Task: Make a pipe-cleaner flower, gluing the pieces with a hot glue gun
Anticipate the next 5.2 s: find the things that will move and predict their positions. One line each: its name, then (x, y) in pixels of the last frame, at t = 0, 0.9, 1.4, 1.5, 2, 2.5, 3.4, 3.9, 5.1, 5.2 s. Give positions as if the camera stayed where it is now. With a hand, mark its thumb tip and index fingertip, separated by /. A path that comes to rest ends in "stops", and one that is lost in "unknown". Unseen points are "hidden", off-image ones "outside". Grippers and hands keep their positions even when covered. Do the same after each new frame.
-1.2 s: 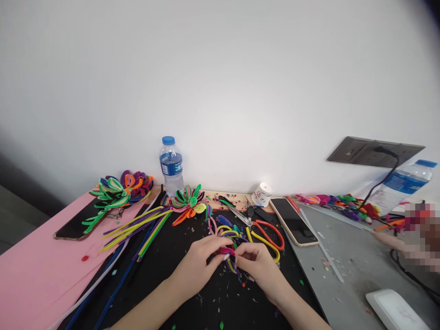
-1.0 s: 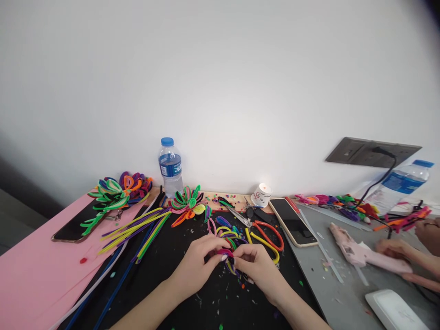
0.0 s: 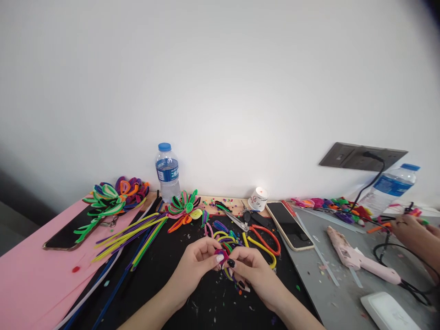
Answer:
magenta and purple pipe-cleaner coil: (221, 257) (223, 257) (224, 258) (224, 259) (225, 262) (227, 265) (229, 268) (239, 249) (237, 252) (237, 252)
left hand: (224, 255)/(222, 253) (226, 255)/(223, 253) (226, 260)/(223, 253) (226, 260)/(222, 251) (230, 267)/(225, 249) (231, 270)/(228, 251) (233, 271)/(228, 243) (216, 242)/(218, 239) (211, 238)/(217, 240) (212, 239)/(216, 238)
right hand: (229, 259)/(229, 271) (228, 265)/(231, 267) (228, 268)/(231, 270) (228, 267)/(231, 269) (226, 275)/(231, 274) (225, 278)/(230, 273) (227, 282)/(228, 273) (236, 258)/(238, 254) (234, 262)/(237, 256) (234, 262)/(236, 257)

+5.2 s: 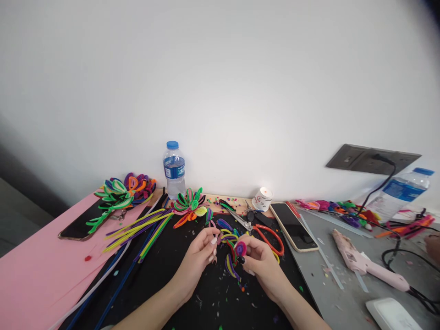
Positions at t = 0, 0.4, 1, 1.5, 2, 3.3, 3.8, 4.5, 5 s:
magenta and purple pipe-cleaner coil: (241, 249) (239, 257) (233, 265) (230, 255) (230, 253) (230, 253) (229, 253) (225, 248) (227, 251)
pink hot glue gun: (361, 260) (361, 260) (361, 260) (361, 260) (361, 260) (361, 260) (343, 255) (297, 243) (269, 247)
left hand: (217, 236)/(221, 235) (228, 254)/(230, 239) (233, 265)/(237, 263) (229, 256)/(228, 246) (227, 252)/(225, 247) (229, 251)/(223, 252) (228, 251)/(222, 251) (224, 246)/(221, 246) (226, 249)/(224, 249)
right hand: (239, 259)/(240, 254) (239, 268)/(238, 263) (236, 276)/(231, 269) (237, 252)/(238, 251) (240, 249)/(240, 253) (342, 246)/(334, 238) unknown

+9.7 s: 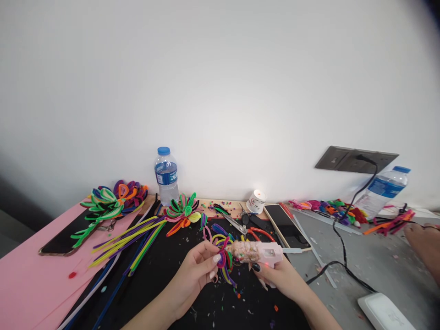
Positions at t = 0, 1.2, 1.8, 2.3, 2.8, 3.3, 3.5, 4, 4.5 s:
magenta and purple pipe-cleaner coil: (221, 258) (221, 259) (223, 262) (224, 265) (228, 273) (227, 271) (227, 271) (226, 267) (223, 261)
pink hot glue gun: (263, 253) (266, 248) (322, 233) (340, 244) (341, 251) stops
left hand: (222, 255)/(216, 257) (221, 256)/(216, 258) (223, 259)/(218, 260) (224, 260)/(219, 262) (229, 270)/(225, 269) (227, 268)/(225, 268) (227, 269)/(225, 268) (224, 264)/(224, 267) (222, 259)/(223, 258)
right hand: (253, 264)/(251, 265) (257, 254)/(253, 258) (319, 239)/(321, 241) (340, 239)/(341, 240) (250, 243)/(245, 248) (246, 253)/(240, 259) (246, 255)/(242, 261) stops

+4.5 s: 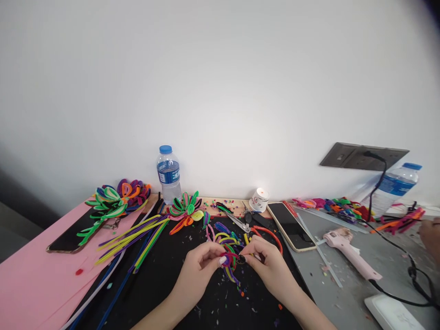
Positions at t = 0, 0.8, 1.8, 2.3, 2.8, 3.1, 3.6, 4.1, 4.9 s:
right hand: (246, 254)/(244, 260) (241, 257)/(238, 266) stops

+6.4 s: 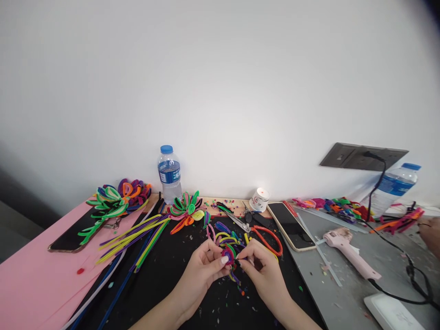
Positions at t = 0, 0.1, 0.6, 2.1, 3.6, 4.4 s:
magenta and purple pipe-cleaner coil: (228, 257) (228, 257) (229, 259) (230, 263) (231, 267) (232, 269)
left hand: (228, 256)/(219, 258) (228, 256)/(219, 258) (229, 258)/(222, 260) (230, 262)/(223, 262) (233, 266)/(228, 257) (234, 269)/(228, 257)
right hand: (241, 259)/(239, 262) (242, 260)/(238, 256) (240, 262)/(230, 253) (237, 264)/(231, 261) (237, 270)/(230, 273) (232, 278)/(230, 275)

